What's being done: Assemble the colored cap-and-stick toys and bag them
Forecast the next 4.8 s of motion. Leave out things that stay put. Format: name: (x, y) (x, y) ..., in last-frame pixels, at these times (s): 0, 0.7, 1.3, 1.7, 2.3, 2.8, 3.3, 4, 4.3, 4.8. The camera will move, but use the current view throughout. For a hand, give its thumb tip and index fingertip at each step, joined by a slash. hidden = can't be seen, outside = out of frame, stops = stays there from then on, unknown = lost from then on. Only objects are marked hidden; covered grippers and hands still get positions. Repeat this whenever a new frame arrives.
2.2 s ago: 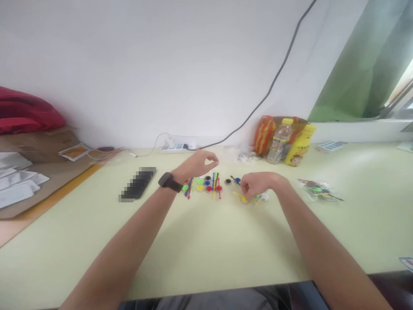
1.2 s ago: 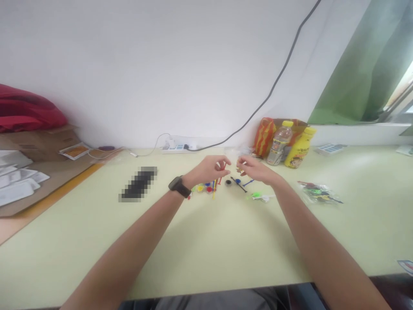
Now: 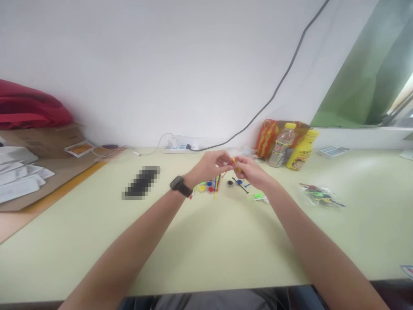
red plastic stick: (231, 165) (239, 177) (239, 191) stops
left hand: (235, 167)/(233, 165) (234, 172)/(231, 171) (226, 168)/(228, 171) (234, 173)/(229, 173) (232, 166)/(226, 169) (231, 173)/(227, 172) (229, 173)/(226, 172) (227, 172)/(222, 174) (226, 170)/(218, 175) (237, 201)/(222, 195)
right hand: (232, 167)/(233, 166) (231, 170)/(230, 171) (234, 165)/(232, 169) (228, 162)/(230, 170) (231, 165)/(229, 163) (230, 170)/(230, 169) (229, 170)/(229, 169) (227, 174)/(227, 171) (226, 170)/(227, 170) (228, 166)/(231, 167)

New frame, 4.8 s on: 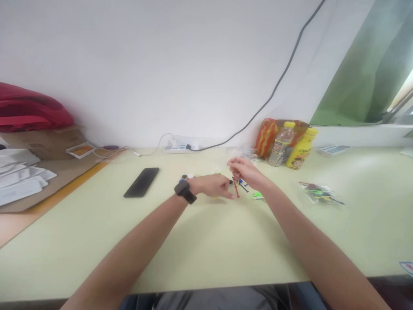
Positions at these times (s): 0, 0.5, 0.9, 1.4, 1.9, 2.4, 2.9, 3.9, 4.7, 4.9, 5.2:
left hand: (237, 200)/(222, 194) (239, 210)/(228, 200) (238, 212)/(227, 202) (240, 210)/(233, 203) (236, 200)/(233, 203) (233, 196)/(234, 201) (238, 204)/(228, 203) (238, 196)/(229, 195) (229, 199)/(226, 194) stops
right hand: (227, 165)/(230, 166) (225, 168)/(228, 170) (223, 182)/(222, 185) (222, 181)/(223, 184) (223, 179)/(223, 183) (223, 180)/(224, 185) (223, 181)/(223, 185) (225, 174)/(225, 179) (226, 177)/(227, 182) stops

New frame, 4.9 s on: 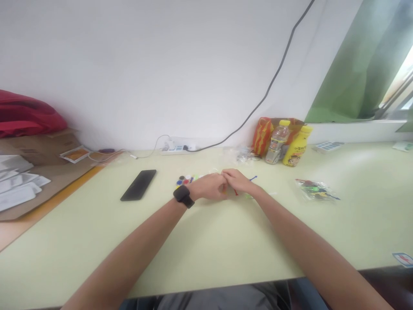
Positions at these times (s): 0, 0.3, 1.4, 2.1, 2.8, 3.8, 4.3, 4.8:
red round cap: hidden hidden hidden hidden (214, 168) (224, 188) (226, 181) hidden
yellow plastic stick: hidden hidden hidden hidden (230, 164) (237, 186) stops
green round cap: (254, 195) (254, 195) (254, 195) (254, 195) (254, 195) (254, 195) (251, 191) (236, 173)
green plastic stick: hidden hidden hidden hidden (252, 197) (252, 197) (248, 188) (240, 172)
left hand: (227, 198)/(222, 194) (228, 198)/(222, 194) (230, 198)/(223, 195) (228, 190)/(224, 194) (220, 172)/(220, 172) (225, 197)/(227, 190) (236, 183)/(237, 179) (238, 177)/(238, 173)
right hand: (224, 176)/(226, 182) (223, 176)/(226, 182) (222, 176)/(226, 182) (223, 174)/(225, 180) (230, 168)/(227, 168) (241, 165)/(244, 171) (256, 194)/(254, 193) (237, 177)/(238, 174)

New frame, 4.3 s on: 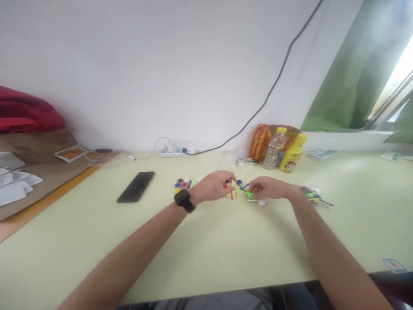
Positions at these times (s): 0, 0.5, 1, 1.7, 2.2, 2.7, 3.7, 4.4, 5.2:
red plastic stick: (232, 194) (232, 194) (232, 194) (234, 190) (239, 190) (244, 190) hidden hidden hidden
yellow plastic stick: (236, 191) (236, 191) hidden hidden (235, 187) (244, 191) hidden (252, 186) hidden
green round cap: (250, 195) (236, 178) (235, 180) (228, 177) (231, 181) (234, 183) (239, 187) stops
green plastic stick: (247, 193) (239, 176) (246, 172) hidden hidden hidden hidden (261, 188) (261, 188)
white round cap: (262, 202) (262, 202) (262, 202) hidden hidden hidden hidden (282, 198) (239, 178)
left hand: (235, 188)/(236, 184) (237, 181)/(237, 178) (236, 183)/(231, 181) (229, 180)/(232, 177) (232, 183)/(232, 182) (236, 190)/(238, 193) (233, 193)/(237, 186) (238, 199)/(242, 184) (238, 188)/(240, 185)
right hand: (254, 199)/(252, 198) (237, 181)/(237, 179) (245, 177)/(242, 176) (235, 190)/(237, 191) (242, 193)/(239, 193) (252, 198)/(247, 197) (245, 181)/(242, 183) (287, 205)/(284, 198) (243, 181)/(240, 182)

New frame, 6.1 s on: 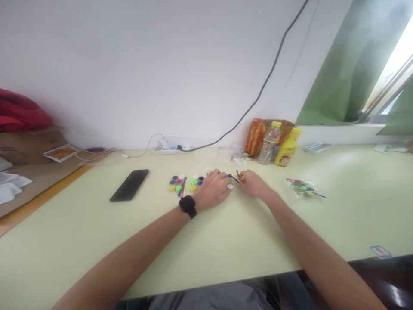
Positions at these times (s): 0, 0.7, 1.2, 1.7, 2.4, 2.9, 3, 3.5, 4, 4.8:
red round cap: hidden (220, 182) (220, 182) (220, 182) (220, 182) (220, 182) (220, 182) (213, 182) (205, 182) (205, 182)
yellow round cap: (222, 187) (222, 187) (222, 187) (222, 187) (222, 187) (222, 187) (220, 187) (211, 187) (205, 187) (205, 187)
clear plastic bag: (305, 189) (305, 189) (305, 189) (305, 189) (305, 189) (305, 189) (305, 189) (305, 189) (305, 189) (263, 177)
left hand: (231, 188)/(232, 185) (246, 209)/(253, 201) (239, 201)/(242, 197) (203, 189)/(205, 180) (175, 168)/(178, 166) (186, 179)/(187, 171) (189, 180)/(189, 170) (207, 194)/(212, 185) (192, 190)/(196, 176) (194, 191)/(200, 181)
right hand: (241, 182)/(240, 181) (239, 175)/(233, 175) (235, 180)/(229, 175) (216, 188)/(209, 179) (210, 193)/(207, 184) (226, 179)/(225, 174) (221, 183)/(221, 174) (210, 184)/(207, 175) (219, 173)/(216, 166) (274, 172)/(277, 178)

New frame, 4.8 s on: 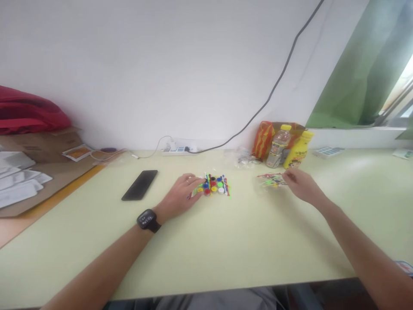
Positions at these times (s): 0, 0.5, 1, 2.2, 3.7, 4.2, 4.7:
clear plastic bag: (272, 181) (259, 172) hidden hidden hidden hidden hidden
red cap-and-stick toy: hidden (248, 183) (239, 188) (244, 160) (235, 180) hidden hidden
black cap-and-stick toy: hidden hidden (250, 183) (250, 183) (243, 165) (242, 170) (244, 170)
left hand: (203, 193)/(209, 183) (212, 205)/(220, 201) (211, 204)/(219, 199) (246, 168)/(247, 163) (242, 167)/(241, 163) (245, 171)/(246, 167) (244, 175)/(245, 173)
right hand: (284, 176)/(287, 182) (268, 161)/(273, 166) unknown

